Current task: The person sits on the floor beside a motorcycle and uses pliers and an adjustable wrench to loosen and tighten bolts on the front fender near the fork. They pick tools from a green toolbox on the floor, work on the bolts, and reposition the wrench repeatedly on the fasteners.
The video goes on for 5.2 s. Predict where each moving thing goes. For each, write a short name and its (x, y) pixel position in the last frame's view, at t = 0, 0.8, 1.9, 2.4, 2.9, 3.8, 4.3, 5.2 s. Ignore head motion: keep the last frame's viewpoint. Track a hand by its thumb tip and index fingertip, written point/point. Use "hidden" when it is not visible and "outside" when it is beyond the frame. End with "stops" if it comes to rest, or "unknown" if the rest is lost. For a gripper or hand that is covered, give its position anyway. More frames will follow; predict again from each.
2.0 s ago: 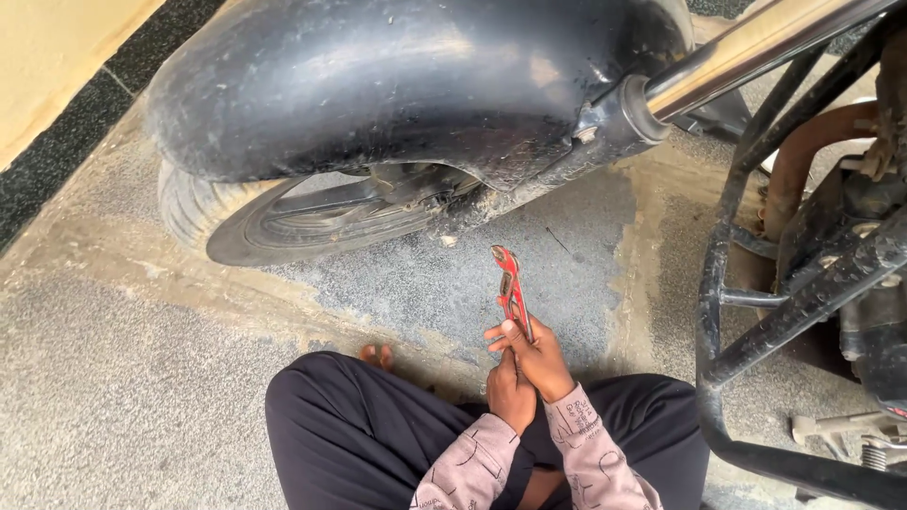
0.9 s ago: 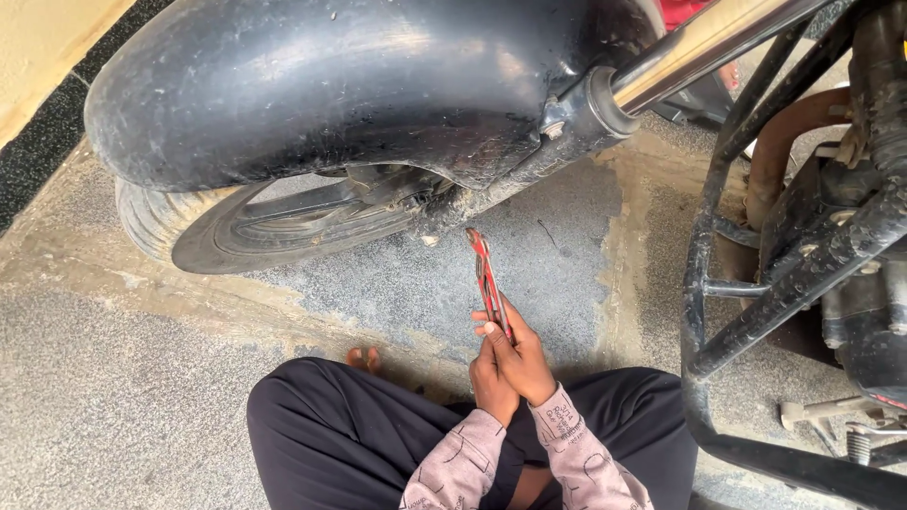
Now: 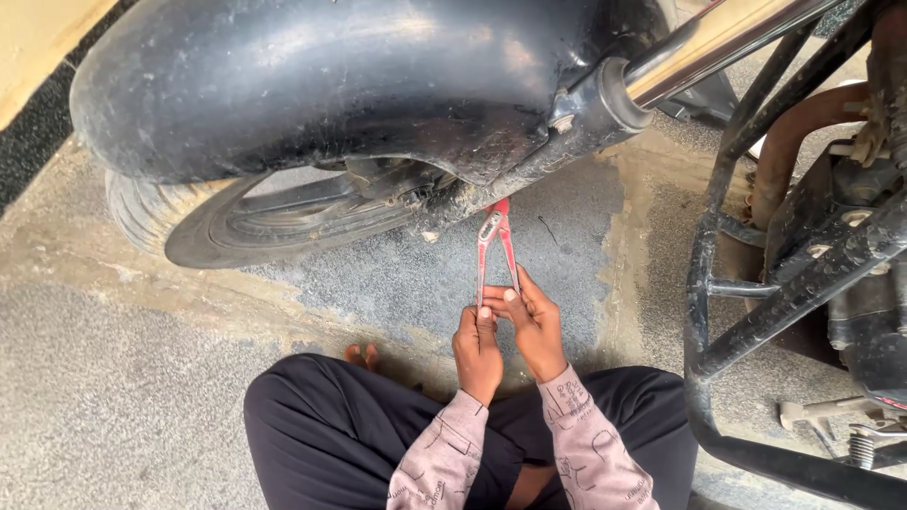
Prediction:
red water pump pliers: (496, 248) (496, 247) (492, 254) (495, 251) (522, 273) (481, 259) (481, 255) (485, 250)
left hand: (484, 310)/(493, 319) (481, 314)/(495, 324) (540, 347)/(499, 326) (518, 350)/(511, 328) (499, 344)/(491, 332) (465, 324)/(469, 343) stops
right hand: (510, 294)/(515, 262) (518, 290)/(513, 256) (492, 252)/(475, 273) (487, 261)/(491, 271) (518, 276)/(499, 281) (486, 258)/(452, 264) stops

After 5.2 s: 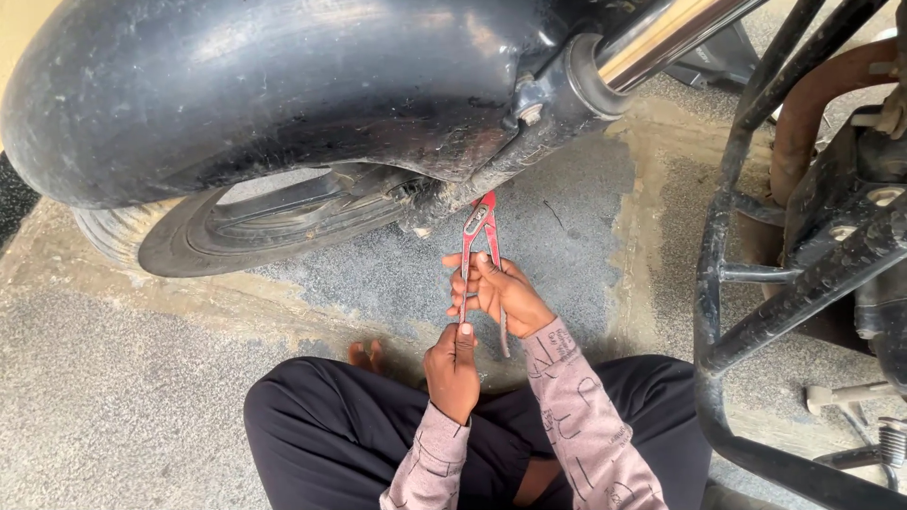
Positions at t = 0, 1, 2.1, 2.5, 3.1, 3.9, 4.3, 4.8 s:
red water pump pliers: (480, 248) (478, 249) (471, 258) (465, 257) (457, 259) (463, 250) (467, 281) (466, 265)
left hand: (463, 326)/(471, 345) (464, 323)/(473, 342) (449, 327)/(460, 340) (443, 324)/(454, 337) (431, 322)/(439, 333) (464, 331)/(465, 319) (477, 326)/(464, 313) (442, 327)/(453, 323)
right hand: (481, 254)/(446, 264) (475, 250)/(459, 280) (471, 265)/(441, 246) (464, 255)/(433, 244) (450, 256)/(420, 260) (451, 250)/(450, 278) (458, 273)/(459, 299) (457, 271)/(436, 257)

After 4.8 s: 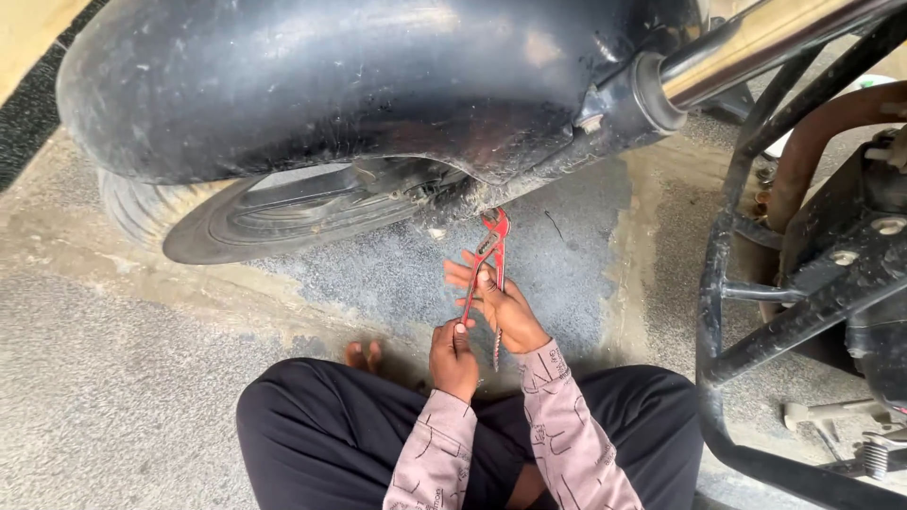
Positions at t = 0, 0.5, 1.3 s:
left hand: (460, 325)/(469, 322) (452, 316)/(455, 307) (447, 314)/(448, 302)
right hand: (486, 270)/(462, 255) (483, 251)/(451, 242) (483, 248)/(445, 237)

